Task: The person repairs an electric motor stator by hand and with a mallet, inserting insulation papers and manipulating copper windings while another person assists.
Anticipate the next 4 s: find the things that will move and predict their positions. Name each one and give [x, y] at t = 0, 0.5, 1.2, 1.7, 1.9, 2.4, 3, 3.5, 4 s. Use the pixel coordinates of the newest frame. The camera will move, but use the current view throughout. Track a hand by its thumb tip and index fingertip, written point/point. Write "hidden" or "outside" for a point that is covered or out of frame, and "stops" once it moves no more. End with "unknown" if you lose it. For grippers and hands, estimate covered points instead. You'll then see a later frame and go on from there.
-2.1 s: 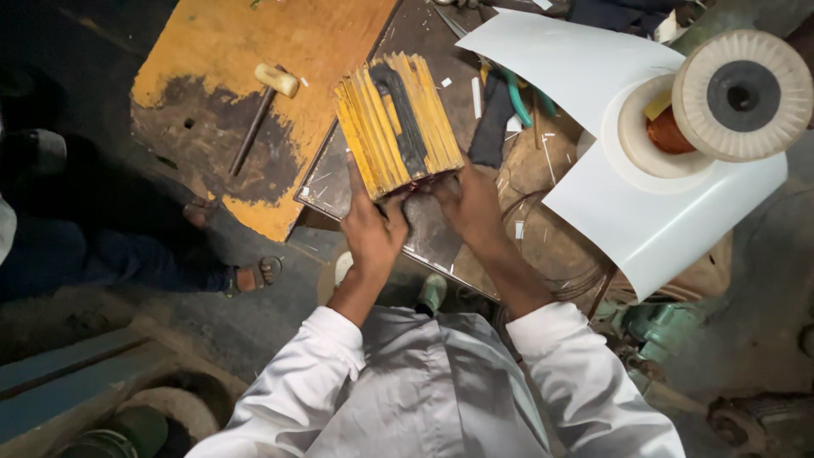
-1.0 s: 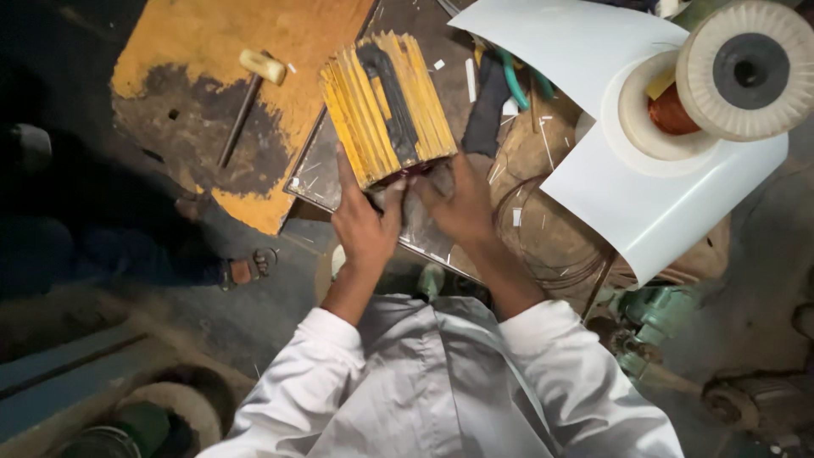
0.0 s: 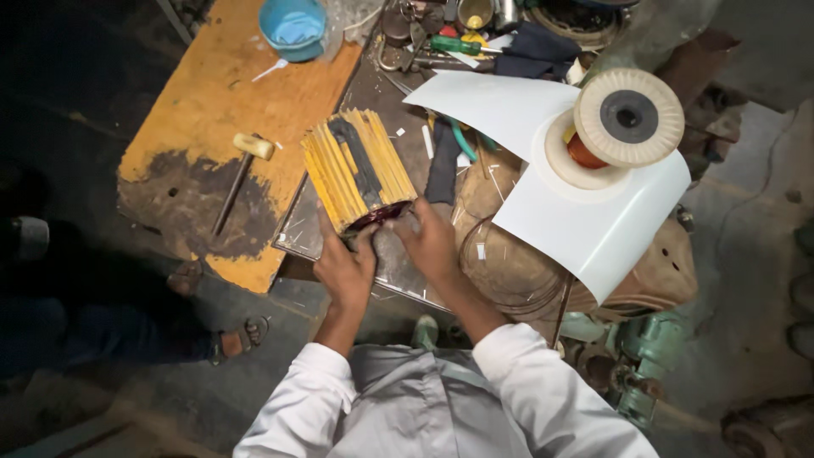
yellow finned motor stator with copper windings: [359, 172] [353, 162] [375, 169] [396, 154] [389, 159] [396, 166] [381, 153] [389, 152] [391, 156]
left hand: [369, 227]/[316, 206] [328, 221]/[288, 176] [311, 234]/[317, 210] [332, 171]/[355, 145] [360, 213]/[345, 156] [360, 215]/[347, 169] [339, 69]/[371, 67] [413, 130]/[414, 129] [398, 96]/[403, 117]
right hand: [388, 222]/[405, 204] [380, 251]/[430, 200] [434, 111]/[449, 101] [440, 186]/[443, 168] [424, 216]/[444, 172] [412, 219]/[428, 198] [383, 219]/[394, 207] [390, 211]/[402, 193] [384, 240]/[435, 213]

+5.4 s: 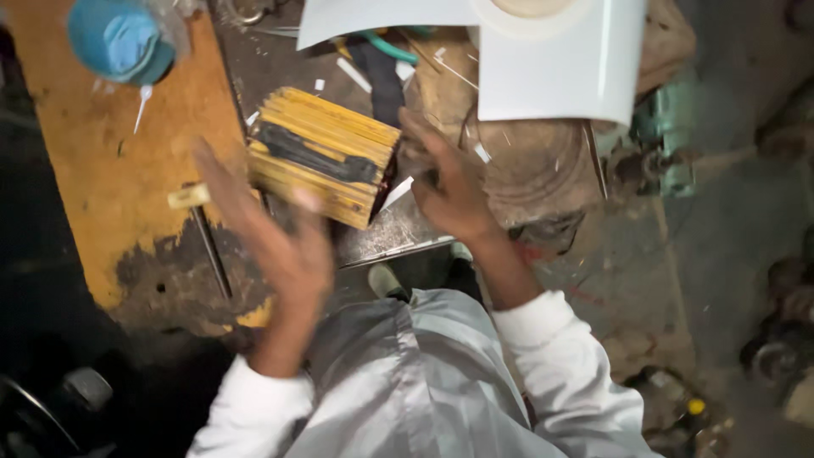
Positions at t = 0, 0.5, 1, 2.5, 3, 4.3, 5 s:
yellow finned motor stator with copper windings: [323, 158] [268, 145] [244, 123] [251, 144] [248, 149] [250, 141] [244, 122]
left hand: [327, 192]/[235, 154] [259, 166]/[205, 113] [122, 112]/[182, 61] [232, 152]/[215, 122] [236, 168]/[227, 133] [222, 142]/[188, 107] [205, 113]/[172, 77]
right hand: [423, 186]/[409, 121] [346, 182]/[311, 112] [284, 112]/[272, 59] [289, 121]/[231, 106] [279, 124]/[244, 117] [254, 114]/[219, 75] [245, 84]/[205, 44]

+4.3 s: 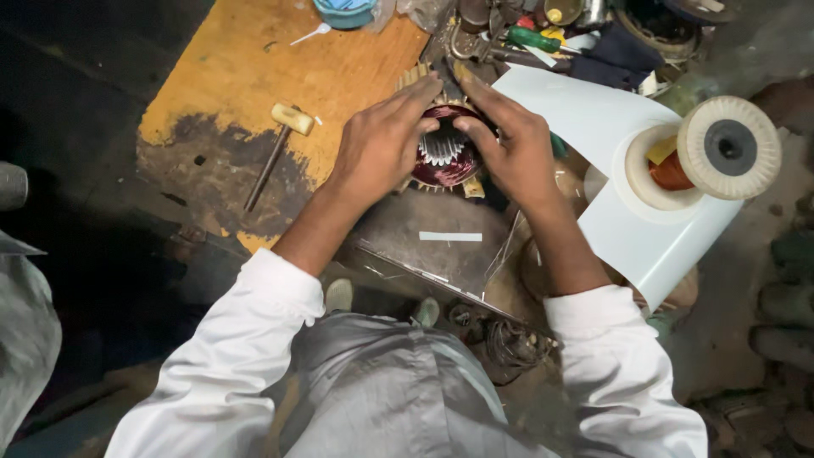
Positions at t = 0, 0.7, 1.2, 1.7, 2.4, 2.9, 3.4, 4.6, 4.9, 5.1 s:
yellow finned motor stator with copper windings: [441, 135] [443, 117] [455, 127] [452, 134] [456, 130] [450, 169] [454, 183] [478, 171] [490, 155] [490, 141]
left hand: [421, 117]/[434, 81] [429, 91]/[431, 50] [435, 143]/[421, 68] [425, 150]/[421, 74] [431, 135]/[422, 73] [415, 214]/[406, 168] [427, 235]/[398, 178] [437, 206]/[453, 161] [479, 110]/[492, 79] [479, 114]/[491, 74]
right hand: [461, 121]/[468, 80] [471, 97]/[473, 52] [468, 152]/[505, 102] [466, 162]/[501, 105] [500, 145]/[506, 109] [521, 121]/[493, 109] [525, 151]/[503, 150] [489, 238]/[522, 190] [520, 138]/[555, 93] [521, 132]/[539, 91]

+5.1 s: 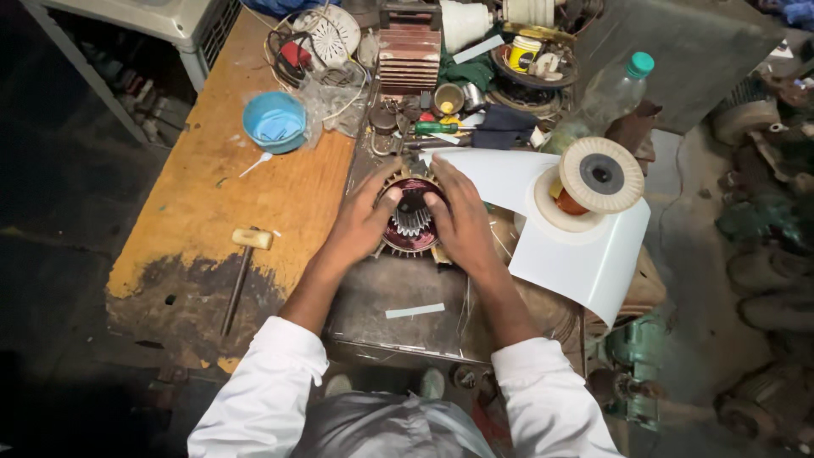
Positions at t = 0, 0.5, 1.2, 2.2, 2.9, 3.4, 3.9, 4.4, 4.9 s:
left hand: [396, 192]/[396, 162] [399, 205]/[410, 183] [406, 193]/[401, 174] [412, 231]/[388, 171] [354, 183]/[386, 162] [367, 197]/[387, 167] [379, 204]/[386, 177] [380, 209]/[388, 182] [379, 194]/[374, 169]
right hand: [431, 197]/[434, 165] [441, 214]/[423, 184] [428, 207]/[445, 167] [430, 239]/[457, 176] [465, 180]/[457, 164] [464, 187]/[461, 170] [487, 189]/[464, 168] [503, 194]/[456, 177] [485, 185]/[447, 176]

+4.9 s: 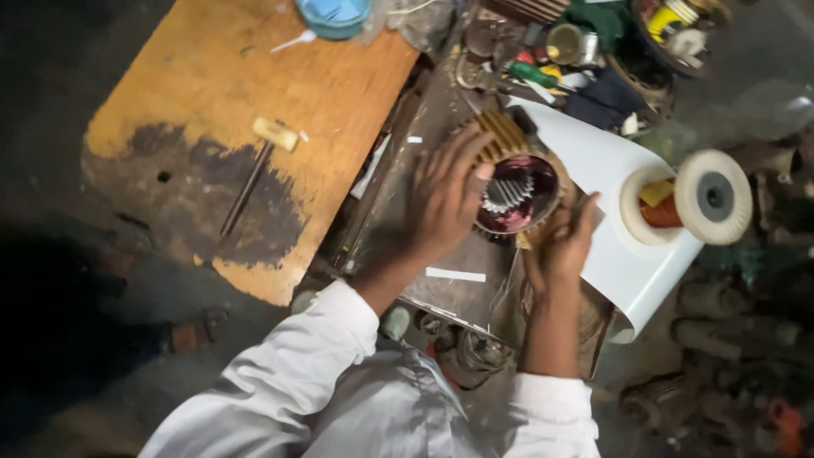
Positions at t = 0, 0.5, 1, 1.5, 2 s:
yellow finned motor stator with copper windings: [507, 177] [506, 178] [492, 183] [506, 181] [504, 181]
left hand: [483, 165]/[483, 129] [483, 171]/[482, 134] [466, 195]/[471, 156] [482, 190]/[481, 141] [488, 210]/[473, 136]
right hand: [604, 198]/[552, 165] [580, 210]/[544, 185] [553, 222]/[545, 189] [500, 222]/[530, 193] [507, 219]/[519, 193]

